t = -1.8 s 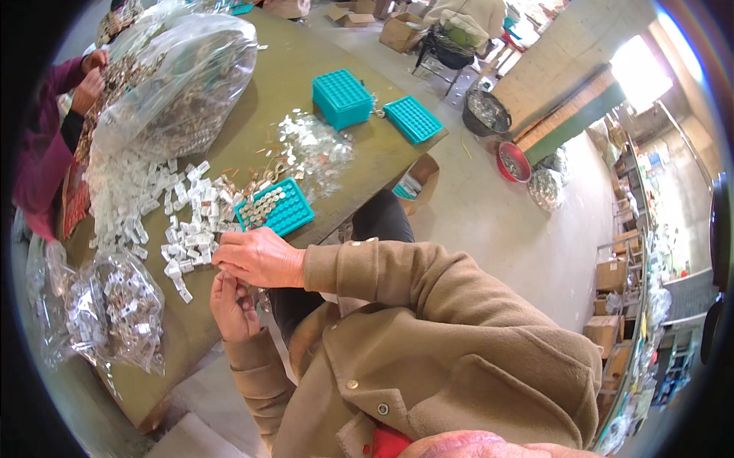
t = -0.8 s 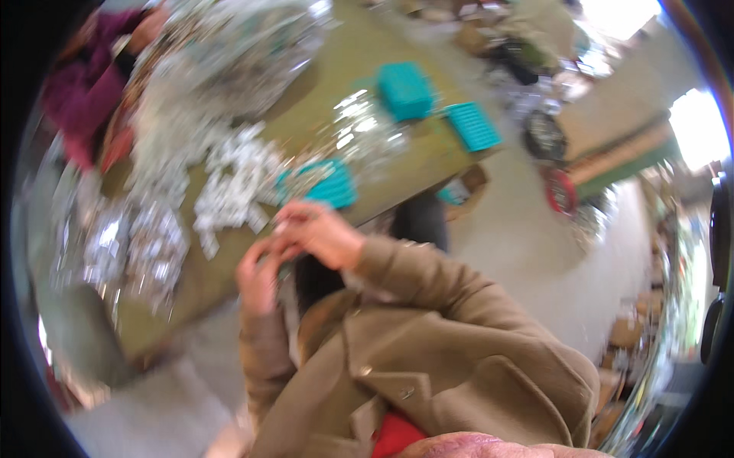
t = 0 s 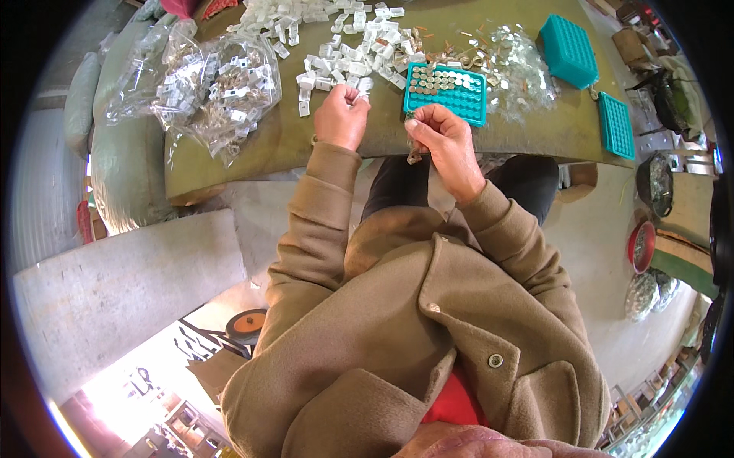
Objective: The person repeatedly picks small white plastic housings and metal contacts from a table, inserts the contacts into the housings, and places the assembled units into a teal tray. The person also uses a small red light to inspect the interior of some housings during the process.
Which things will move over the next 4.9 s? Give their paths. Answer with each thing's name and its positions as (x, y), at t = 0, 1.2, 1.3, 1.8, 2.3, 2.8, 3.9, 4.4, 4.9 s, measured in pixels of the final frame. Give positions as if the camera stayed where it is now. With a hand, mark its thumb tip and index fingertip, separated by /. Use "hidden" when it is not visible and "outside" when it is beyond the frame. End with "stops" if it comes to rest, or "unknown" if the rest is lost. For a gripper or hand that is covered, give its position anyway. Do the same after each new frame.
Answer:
white hinged plastic housing: (362, 89) (397, 93) (399, 93) (402, 101) (383, 103) (390, 106) (404, 104) (412, 102) (404, 107)
copper wire LED string with circuit board: (414, 149) (427, 152) (430, 150) (411, 158) (393, 165) (406, 175) (396, 164) stops
closed white plastic light unit: hidden hidden hidden hidden (373, 142) (373, 144) (387, 139) stops
left hand: (367, 95)/(357, 98) (393, 113)/(390, 93) (396, 113)/(390, 92) (400, 113)/(401, 108) (377, 106)/(385, 100) (376, 109)/(387, 106) (395, 113)/(406, 107) (407, 116)/(411, 107) (401, 114)/(407, 113)
right hand: (409, 122)/(412, 124) (414, 116)/(412, 119) (412, 117)/(412, 120) (407, 124)/(408, 117) (418, 123)/(425, 116) (414, 129)/(417, 118) (433, 96)/(428, 90) (422, 111)/(423, 100) (427, 104)/(422, 99)

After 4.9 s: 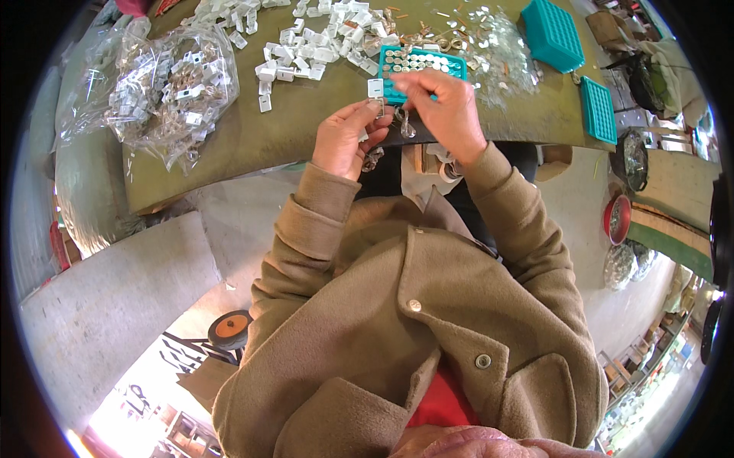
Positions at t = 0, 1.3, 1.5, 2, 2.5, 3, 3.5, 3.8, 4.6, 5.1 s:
white hinged plastic housing: (376, 95) (387, 97) (392, 94) (398, 105) (398, 114) (438, 161) (444, 155) (441, 148) (432, 140) (428, 145)
copper wire LED string with circuit board: (373, 158) (377, 159) (382, 165) (394, 182) (418, 182) (430, 187) (441, 191) (434, 190) (429, 205) (408, 194)
closed white plastic light unit: (362, 135) hidden hidden (373, 152) hidden hidden hidden (414, 180) (405, 176) (401, 170)
left hand: (373, 102)/(379, 101) (390, 114)/(390, 99) (386, 115)/(389, 98) (376, 110)/(393, 107) (377, 107)/(394, 111) (429, 155)/(432, 158) (440, 153)/(449, 159) (431, 139)/(445, 148) (415, 130)/(430, 139) (421, 135)/(427, 141)
right hand: (402, 91)/(397, 86) (399, 108)/(399, 100) (398, 97)/(403, 86) (396, 101)/(379, 109) (403, 132)/(389, 102) (438, 175)/(443, 143) (478, 145)/(480, 135) (488, 134)/(491, 128) (448, 137)/(446, 136) (441, 139)/(441, 133)

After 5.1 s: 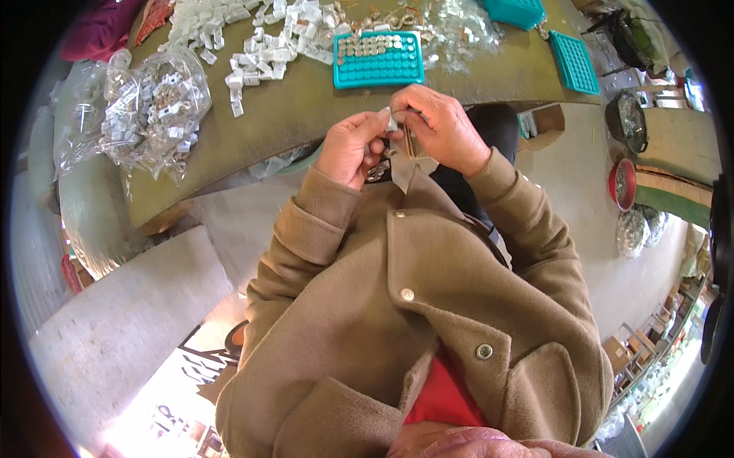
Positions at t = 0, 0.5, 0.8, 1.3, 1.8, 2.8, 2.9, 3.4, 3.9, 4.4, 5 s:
white hinged plastic housing: (390, 120) (388, 113) (371, 104) (123, 94) hidden hidden hidden hidden hidden hidden hidden
white hinged plastic housing: (236, 98) (236, 98) (236, 98) (236, 98) (236, 98) (236, 98) (236, 98) (236, 98) (239, 93) (265, 84) (328, 97)
copper wire LED string with circuit board: hidden hidden hidden hidden hidden (326, 91) (326, 91) (359, 93) (350, 109) (363, 114) (363, 125)
closed white plastic light unit: (368, 149) (365, 143) (283, 124) (129, 111) hidden hidden hidden hidden hidden hidden hidden
left hand: (381, 112)/(390, 117) (378, 103)/(390, 111) (367, 94)/(376, 106) (104, 84)/(122, 68) (290, 81)/(310, 75) (316, 77)/(321, 75) (322, 79)/(324, 77) (348, 97)/(348, 92) (247, 96)/(234, 88) (272, 84)/(266, 71) (333, 105)/(338, 97)
right hand: (401, 112)/(400, 105) (405, 106)/(404, 103) (387, 99)/(386, 96) (299, 26)/(303, 20) (310, 13)/(305, 7) (334, 60)/(338, 58) (334, 63)/(339, 62) (363, 73)/(366, 74) (356, 83)/(362, 87) (350, 89)/(355, 92) (348, 99)/(350, 102)

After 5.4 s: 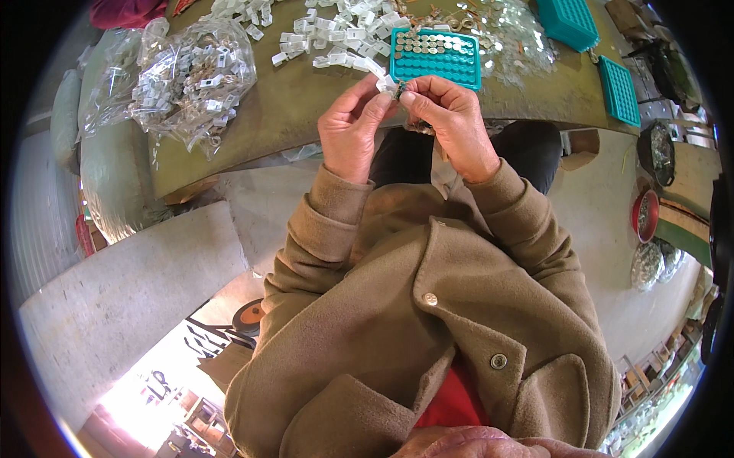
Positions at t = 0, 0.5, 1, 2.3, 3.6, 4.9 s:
white hinged plastic housing: (384, 80) (397, 75) (402, 74) (397, 77) (424, 67) (415, 69)
left hand: (385, 96)/(378, 74) (395, 96)/(393, 74) (400, 95)/(400, 82) (388, 88)/(396, 87) (420, 79)/(429, 75) (410, 79)/(419, 79)
right hand: (407, 94)/(404, 98) (415, 90)/(416, 98) (412, 97)/(413, 99) (455, 73)/(454, 72) (447, 70)/(452, 63) (444, 63)/(440, 54)

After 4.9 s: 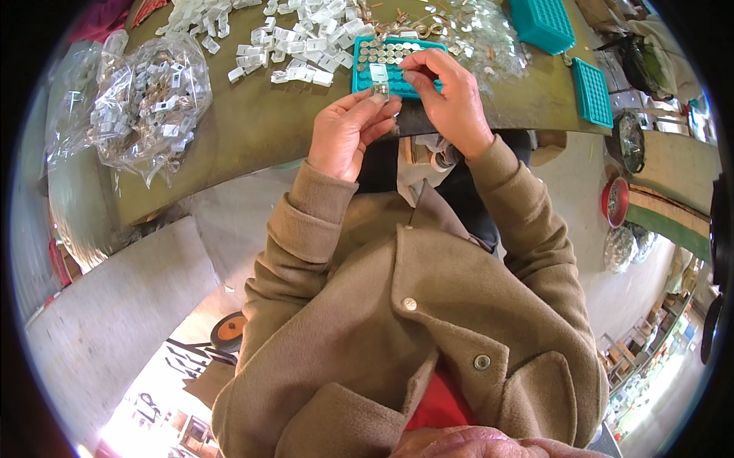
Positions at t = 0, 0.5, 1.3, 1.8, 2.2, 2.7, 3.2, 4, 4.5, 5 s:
white hinged plastic housing: (380, 82) (383, 89) (378, 87) (398, 101) (399, 108) (428, 138) (442, 154) (428, 149) (445, 125) (439, 125)
copper wire LED string with circuit board: hidden hidden hidden hidden (408, 141) (429, 166) (422, 172) (410, 182) (432, 173) (428, 170)
left hand: (374, 93)/(384, 91) (382, 112)/(388, 103) (371, 106)/(377, 94) (380, 104)/(393, 107) (380, 100)/(396, 103) (415, 132)/(422, 137) (440, 155)/(441, 153) (421, 142)/(431, 148) (432, 116)/(446, 129) (429, 116)/(440, 131)
right hand: (411, 74)/(407, 65) (407, 118)/(393, 105) (382, 96)/(394, 82) (401, 93)/(384, 103) (411, 114)/(390, 95) (428, 152)/(428, 124) (463, 136)/(473, 108) (468, 131)/(466, 121) (480, 112)/(472, 106) (450, 124)/(450, 117)

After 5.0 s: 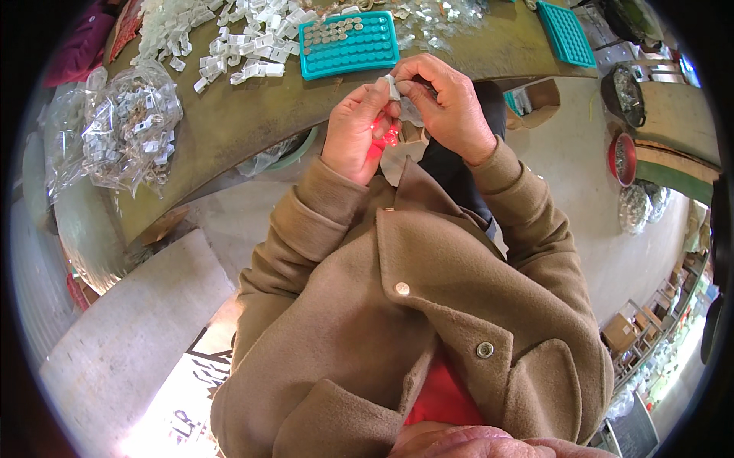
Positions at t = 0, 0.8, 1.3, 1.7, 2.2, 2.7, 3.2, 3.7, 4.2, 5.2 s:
white hinged plastic housing: (391, 88) (379, 90) (343, 89) (318, 102) hidden hidden hidden hidden hidden (310, 131)
copper wire LED string with circuit board: (389, 135) (378, 137) (353, 132) (333, 129) (300, 94) (325, 133) (342, 126) hidden hidden hidden
copper wire LED string with circuit board: hidden hidden outside (381, 1) (312, 20) (318, 68) (343, 85) (349, 74) (331, 114) (329, 143)
white hinged plastic housing: hidden hidden (241, 76) (241, 76) (241, 76) (241, 76) (241, 76) (241, 76) (239, 77) (320, 87)
left hand: (378, 81)/(393, 94) (366, 84)/(378, 98) (330, 76)/(348, 81) (315, 75)/(325, 75) (281, 65)/(279, 44) (312, 78)/(314, 75) (330, 93)/(330, 93) (344, 85)/(343, 86) (244, 84)/(240, 67) (312, 103)/(317, 88)
right hand: (402, 85)/(401, 77) (393, 88)/(390, 82) (396, 2)/outside outside outside (326, 61)/(311, 56) (356, 77)/(343, 63) (353, 71)/(355, 71) (342, 79)/(344, 81) (336, 98)/(338, 99)

